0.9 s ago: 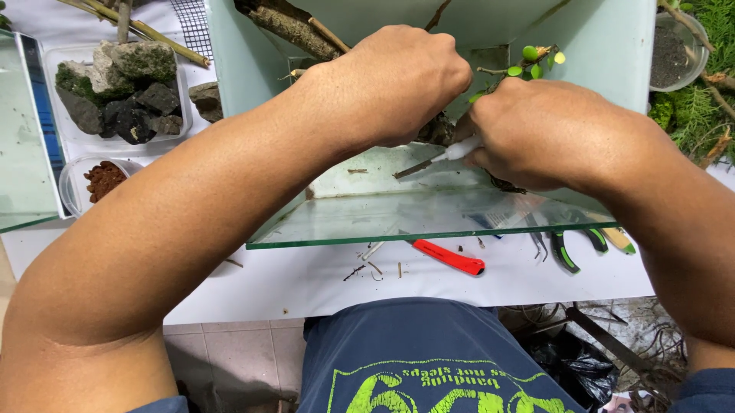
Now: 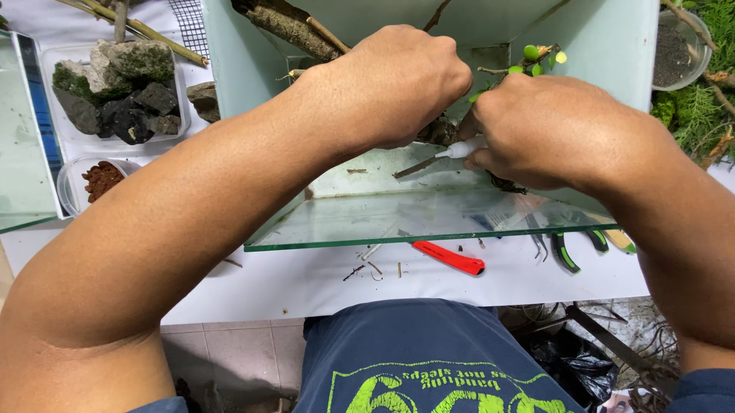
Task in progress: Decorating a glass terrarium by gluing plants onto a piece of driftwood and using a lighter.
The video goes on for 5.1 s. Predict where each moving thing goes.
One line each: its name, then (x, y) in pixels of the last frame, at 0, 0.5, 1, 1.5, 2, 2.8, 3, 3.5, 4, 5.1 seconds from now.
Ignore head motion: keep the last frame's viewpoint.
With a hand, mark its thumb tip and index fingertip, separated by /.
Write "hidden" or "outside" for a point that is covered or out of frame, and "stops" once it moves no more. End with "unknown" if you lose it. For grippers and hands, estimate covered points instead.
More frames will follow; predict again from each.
small white glue bottle: (462, 149) (462, 146) (466, 146) (465, 149) (469, 139) (465, 141) (466, 140) (469, 137) (471, 136) (472, 131)
right hand: (476, 163)/(500, 156) (476, 161)/(506, 154) (477, 161)/(503, 154) (483, 159)/(461, 155) (487, 151)/(491, 161) (480, 155)/(480, 159) (480, 155)/(478, 159) (483, 151)/(469, 153) (493, 142)/(502, 161) (488, 140)/(518, 153)

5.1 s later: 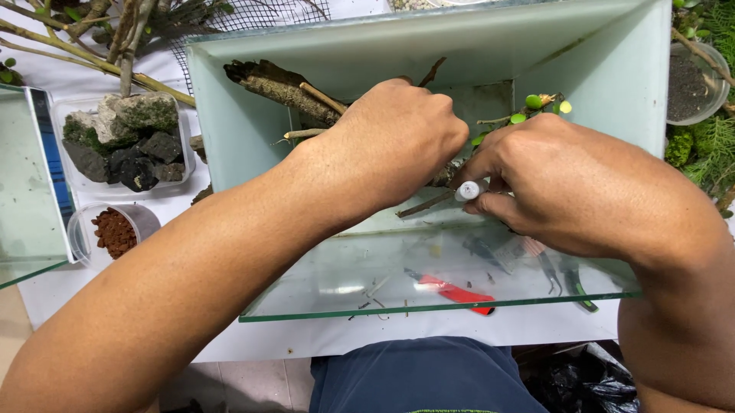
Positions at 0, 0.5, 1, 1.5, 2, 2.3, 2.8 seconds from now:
right hand: (485, 199)/(518, 216) (489, 198)/(502, 214) (492, 194)/(516, 216) (485, 194)/(491, 208) (480, 190)/(512, 210) stops

